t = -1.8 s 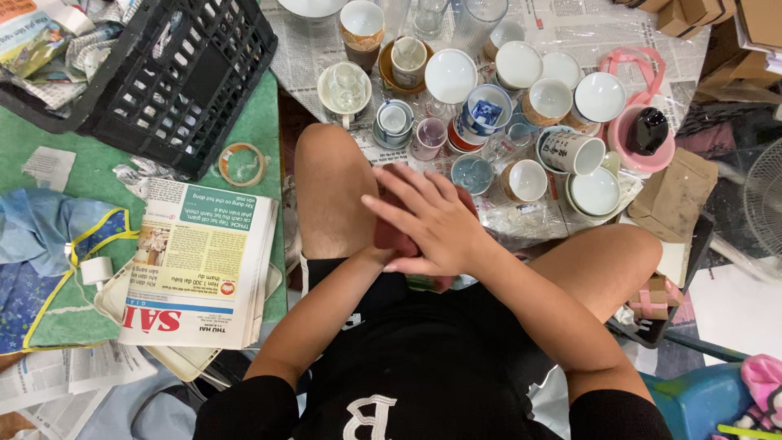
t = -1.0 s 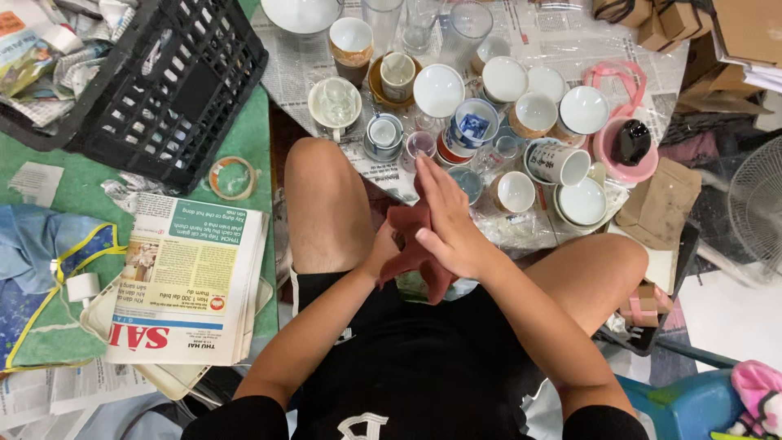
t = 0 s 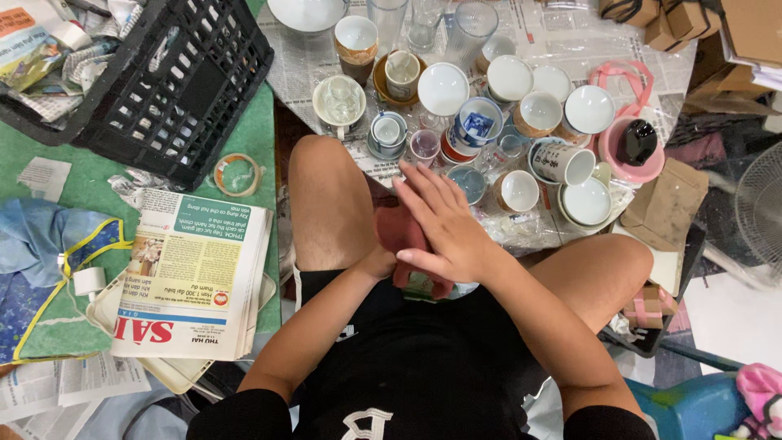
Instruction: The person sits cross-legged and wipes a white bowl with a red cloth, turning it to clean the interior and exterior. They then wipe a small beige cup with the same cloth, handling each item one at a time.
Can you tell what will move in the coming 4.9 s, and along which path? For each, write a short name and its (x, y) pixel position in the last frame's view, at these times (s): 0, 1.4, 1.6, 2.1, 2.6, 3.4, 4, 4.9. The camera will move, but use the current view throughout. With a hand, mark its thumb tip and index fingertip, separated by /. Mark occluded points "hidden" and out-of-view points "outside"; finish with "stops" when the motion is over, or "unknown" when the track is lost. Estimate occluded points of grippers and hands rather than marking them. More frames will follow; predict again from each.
red cloth: (407, 238) (425, 222) (430, 232) (428, 223) (445, 211) (462, 227) (458, 231) (447, 223)
scalloped bowl, beige outside and white inside: hidden (416, 207) (418, 215) (414, 218) (425, 211) (450, 216) (442, 219) (428, 211)
left hand: (430, 256)/(435, 199) (441, 234)/(444, 201) (426, 219)/(442, 203) (391, 217)/(421, 217) (439, 229)/(421, 186) (445, 242)/(444, 197) (431, 212)/(438, 209) (419, 209)/(428, 194)
right hand: (399, 256)/(399, 180) (418, 254)/(429, 235) (436, 255)/(435, 245) (429, 253)/(440, 238) (430, 241)/(447, 231) (464, 239)/(464, 235) (449, 251)/(459, 239) (447, 250)/(448, 216)

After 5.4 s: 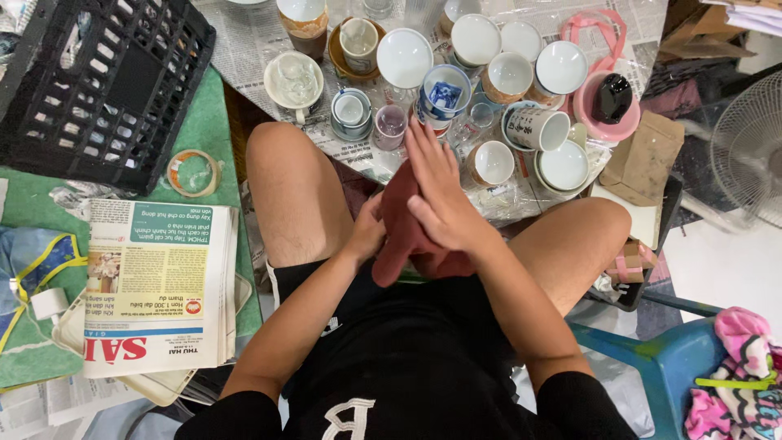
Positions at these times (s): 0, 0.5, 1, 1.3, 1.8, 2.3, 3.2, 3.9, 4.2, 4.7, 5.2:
red cloth: (407, 226) (402, 208) (390, 230) (386, 239) (388, 204) (408, 214) (446, 221) (439, 208) (432, 210) (412, 217) (435, 222)
scalloped bowl, beige outside and white inside: hidden hidden hidden hidden (383, 207) (412, 195) (423, 210) (418, 196) (416, 197) (400, 192) (417, 214)
left hand: (400, 208)/(406, 184) (394, 203)/(401, 179) (415, 233)/(421, 191) (420, 249)/(424, 204) (406, 217)/(382, 185) (414, 226)/(394, 187) (402, 205)/(422, 216) (421, 216)/(418, 199) (403, 216)/(417, 202) (380, 192)/(413, 188) (384, 197)/(429, 188)
right hand: (407, 201)/(408, 134) (410, 176)/(393, 145) (390, 216)/(379, 151) (381, 225)/(377, 157) (389, 206)/(403, 152) (403, 238)/(411, 215) (458, 220)/(459, 219) (444, 210)/(444, 202) (427, 221)/(437, 204) (418, 229)/(429, 210) (459, 225)/(436, 190)

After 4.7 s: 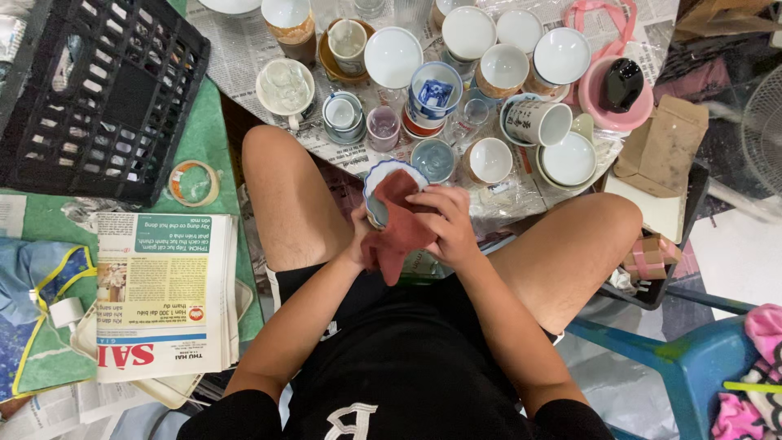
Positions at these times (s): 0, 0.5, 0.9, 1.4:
red cloth: (397, 224) (416, 230) (424, 227) (377, 258)
scalloped bowl, beige outside and white inside: (391, 196) (402, 220) (417, 224) hidden
left hand: (370, 197)/(406, 190) (371, 204)/(420, 191) (380, 208)/(420, 233) (368, 209)/(403, 198)
right hand: (404, 236)/(414, 216) (439, 234)/(418, 197) (423, 210)/(424, 193) (362, 209)/(350, 191)

